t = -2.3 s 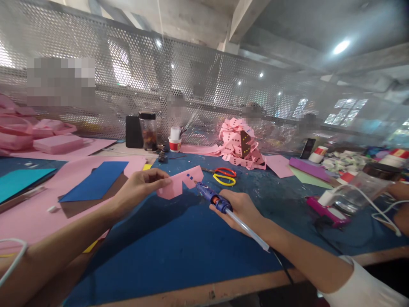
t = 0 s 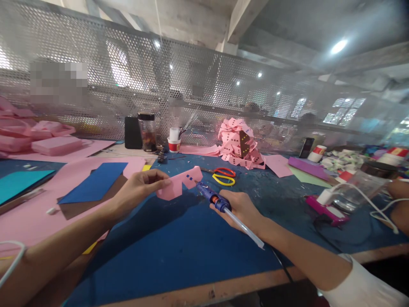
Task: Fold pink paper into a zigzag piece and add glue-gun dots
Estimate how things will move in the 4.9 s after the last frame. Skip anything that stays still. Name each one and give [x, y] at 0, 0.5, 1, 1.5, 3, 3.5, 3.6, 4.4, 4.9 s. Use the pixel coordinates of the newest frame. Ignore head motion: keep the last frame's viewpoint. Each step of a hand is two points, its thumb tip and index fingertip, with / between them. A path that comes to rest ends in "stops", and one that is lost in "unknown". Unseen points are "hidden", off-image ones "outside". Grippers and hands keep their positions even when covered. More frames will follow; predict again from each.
notched pink paper piece: [180, 182] [179, 181] [180, 181] [179, 181] [159, 169] [162, 170] [163, 171] [162, 173] [166, 173]
blue hot glue gun: [215, 199] [215, 198] [215, 198] [219, 194] [218, 186] [217, 189] [217, 189] [216, 190] [219, 184]
left hand: [172, 181]/[170, 184] [172, 181]/[170, 183] [172, 181]/[170, 184] [171, 180]/[169, 183] [153, 171]/[150, 173] unknown
right hand: [214, 206]/[223, 207] [215, 206]/[224, 207] [214, 206]/[224, 207] [215, 202]/[227, 207] [217, 196]/[220, 201] [214, 198]/[220, 204] [214, 199]/[218, 203] [213, 198]/[216, 202] [215, 195]/[220, 199]

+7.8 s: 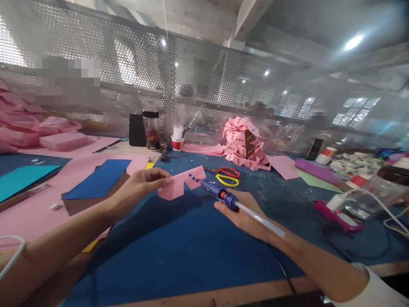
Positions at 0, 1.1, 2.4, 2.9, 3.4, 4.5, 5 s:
notched pink paper piece: [181, 182] [182, 180] [182, 180] [182, 181] [188, 186] [199, 189] [187, 181]
blue hot glue gun: [220, 194] [222, 195] [221, 195] [221, 195] [233, 182] [237, 182] [225, 194]
left hand: [173, 180]/[172, 182] [173, 179]/[171, 184] [172, 179]/[171, 183] [173, 180]/[171, 183] [180, 184]/[177, 187] [198, 184]/[193, 189] [188, 177]/[185, 177]
right hand: [218, 204]/[230, 210] [218, 206]/[231, 211] [218, 206]/[232, 210] [218, 206]/[232, 211] [226, 193]/[227, 199] [232, 192]/[235, 196] [223, 205]/[233, 209]

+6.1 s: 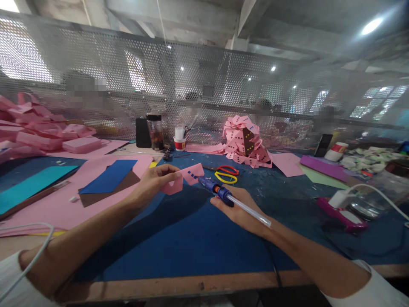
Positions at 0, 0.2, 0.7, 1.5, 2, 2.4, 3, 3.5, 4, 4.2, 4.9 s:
notched pink paper piece: [183, 177] [183, 177] [183, 177] [184, 178] [185, 178] [189, 185] [184, 178] [184, 177] [184, 177] [185, 177] [195, 194]
blue hot glue gun: [217, 189] [217, 189] [216, 189] [216, 189] [222, 183] [227, 177] [218, 187] [217, 189] [217, 188] [221, 184] [227, 176]
left hand: [183, 174]/[182, 175] [182, 174]/[182, 175] [182, 173]/[181, 175] [184, 174]/[182, 176] [185, 175]/[182, 178] [189, 182]/[186, 185] [185, 174]/[182, 177] [184, 174]/[181, 177] [184, 174]/[181, 176] [184, 174]/[181, 177] [195, 189]/[193, 192]
right hand: [214, 200]/[226, 205] [215, 199]/[225, 204] [214, 201]/[228, 206] [214, 201]/[227, 205] [218, 194]/[228, 203] [220, 186]/[220, 184] [216, 197]/[220, 201] [215, 199]/[221, 203] [215, 198]/[220, 201] [216, 194]/[221, 200] [219, 186]/[221, 188]

